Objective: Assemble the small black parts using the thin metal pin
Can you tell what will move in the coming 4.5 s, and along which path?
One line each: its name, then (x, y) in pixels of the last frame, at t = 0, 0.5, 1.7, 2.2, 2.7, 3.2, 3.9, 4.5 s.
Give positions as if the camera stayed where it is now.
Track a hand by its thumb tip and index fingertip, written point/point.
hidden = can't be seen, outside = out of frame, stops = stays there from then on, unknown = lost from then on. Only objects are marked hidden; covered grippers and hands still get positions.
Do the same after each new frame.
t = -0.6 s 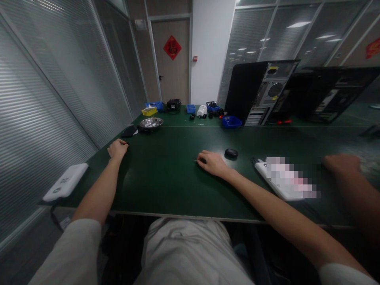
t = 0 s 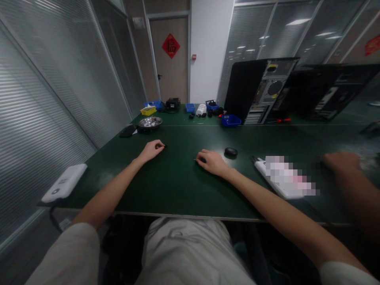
small black plastic part: (163, 146) (188, 161) stops
left hand: (163, 148)/(164, 147) (187, 164)/(189, 163) stops
right hand: (198, 161)/(198, 161) (198, 161)/(198, 161) (195, 163)/(195, 162) (195, 162)/(195, 161) (195, 161)/(196, 161) (195, 162)/(195, 162) (192, 163)/(189, 159) (192, 163)/(190, 162)

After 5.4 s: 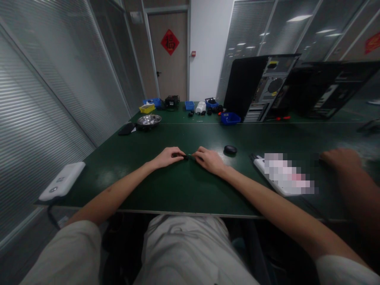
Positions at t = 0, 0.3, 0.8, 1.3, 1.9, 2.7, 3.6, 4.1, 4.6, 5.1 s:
small black plastic part: (185, 158) (185, 157) (185, 157) (188, 155) (184, 151) (117, 139) (118, 139) hidden hidden hidden
left hand: (183, 158)/(186, 156) (183, 158)/(186, 157) (184, 158)/(187, 156) (187, 158)/(192, 156) (182, 152)/(185, 149) (119, 141)/(118, 138) (119, 141)/(119, 139) stops

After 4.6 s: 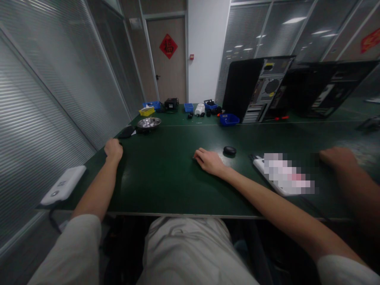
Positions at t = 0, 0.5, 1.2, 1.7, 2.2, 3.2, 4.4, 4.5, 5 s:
small black plastic part: hidden hidden (120, 143) (156, 142) (186, 161) stops
left hand: (120, 145)/(120, 144) (119, 144)/(118, 145) (121, 144)/(120, 145) (156, 142)/(157, 142) (187, 162)/(187, 161) stops

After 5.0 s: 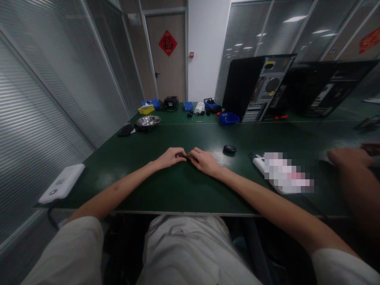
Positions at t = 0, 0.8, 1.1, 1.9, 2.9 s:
small black plastic part: (186, 158) (187, 158) (187, 157) (188, 157) (130, 140)
left hand: (187, 161)/(186, 158) (186, 161)/(189, 155) (186, 159)/(192, 155) (190, 162)/(192, 158) (132, 142)/(132, 139)

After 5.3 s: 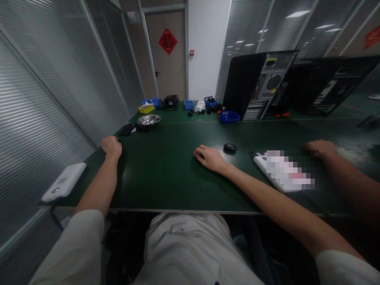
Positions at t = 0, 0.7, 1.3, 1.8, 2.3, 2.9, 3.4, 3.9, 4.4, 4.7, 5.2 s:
small black plastic part: hidden hidden hidden (143, 138) (188, 156) stops

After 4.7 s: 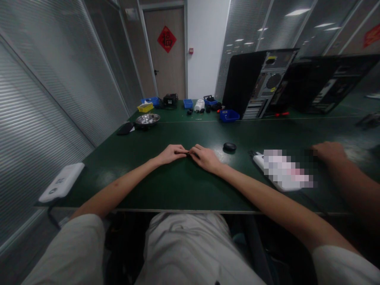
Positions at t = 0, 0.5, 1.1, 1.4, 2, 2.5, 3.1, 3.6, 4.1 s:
small black plastic part: (186, 154) (186, 154) (187, 155) (191, 154) (167, 141) (125, 139) stops
left hand: (186, 156)/(190, 154) (185, 158)/(193, 152) (187, 159)/(191, 154) (191, 158)/(194, 155) (167, 145)/(169, 142) (124, 140)/(124, 139) stops

